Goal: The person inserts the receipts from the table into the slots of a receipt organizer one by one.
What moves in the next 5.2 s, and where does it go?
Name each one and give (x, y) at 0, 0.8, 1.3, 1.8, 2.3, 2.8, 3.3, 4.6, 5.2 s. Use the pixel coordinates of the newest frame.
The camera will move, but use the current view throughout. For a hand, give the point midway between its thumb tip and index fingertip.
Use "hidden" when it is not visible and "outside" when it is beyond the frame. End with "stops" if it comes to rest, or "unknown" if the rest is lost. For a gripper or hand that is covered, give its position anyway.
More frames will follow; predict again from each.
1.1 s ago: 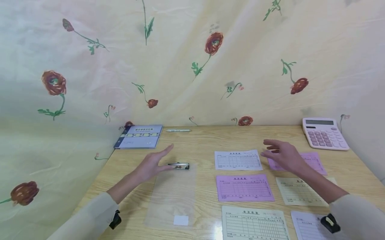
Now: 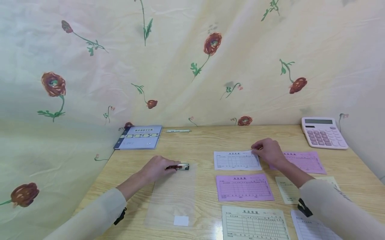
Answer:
white paper receipt: (238, 161) (237, 155) (227, 147) (205, 159) (187, 193) (177, 190) (176, 186) (176, 185) (174, 179)
right hand: (258, 150) (258, 141) (250, 135) (229, 145) (206, 169) (198, 171) (197, 170) stops

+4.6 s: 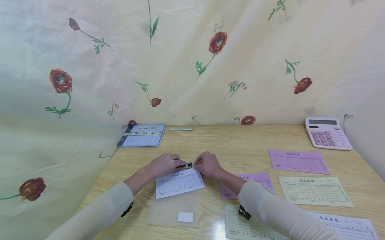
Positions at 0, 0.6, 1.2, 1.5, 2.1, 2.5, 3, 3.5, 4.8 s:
white paper receipt: (179, 183) (177, 177) (177, 173) stops

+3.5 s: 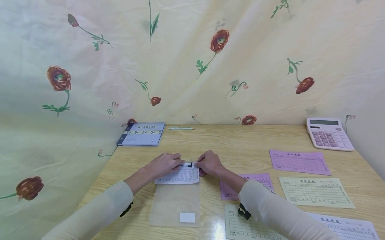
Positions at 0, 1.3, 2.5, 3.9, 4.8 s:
right hand: (201, 165) (202, 169) (205, 170) (250, 150) (268, 173)

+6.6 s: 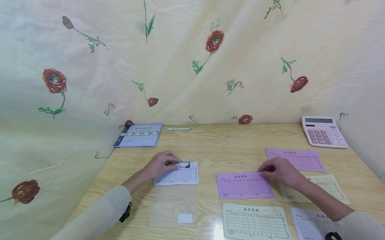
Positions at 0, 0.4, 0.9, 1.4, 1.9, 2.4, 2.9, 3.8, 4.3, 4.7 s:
pink paper receipt: (245, 185) (245, 185) (242, 182) (224, 176) (203, 184) (184, 192) (176, 187) (175, 180) (175, 177) (176, 175)
right hand: (265, 175) (265, 172) (261, 166) (245, 162) (223, 168) (206, 174) (196, 170) (197, 170) (198, 168) (198, 167)

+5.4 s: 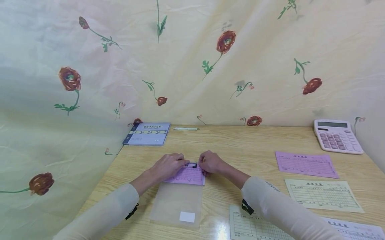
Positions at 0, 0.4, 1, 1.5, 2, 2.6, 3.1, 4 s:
right hand: (206, 166) (207, 168) (208, 169) (208, 169) (212, 170) (221, 160) (244, 156) (283, 194)

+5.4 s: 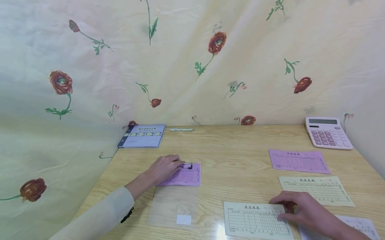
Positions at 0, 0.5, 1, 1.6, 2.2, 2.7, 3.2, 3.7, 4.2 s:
pale green paper receipt: (257, 221) (259, 220) (252, 205) (229, 193) (195, 192) (182, 187) (179, 183) (180, 183) (178, 177)
right hand: (280, 212) (280, 207) (277, 192) (250, 177) (216, 177) (202, 171) stops

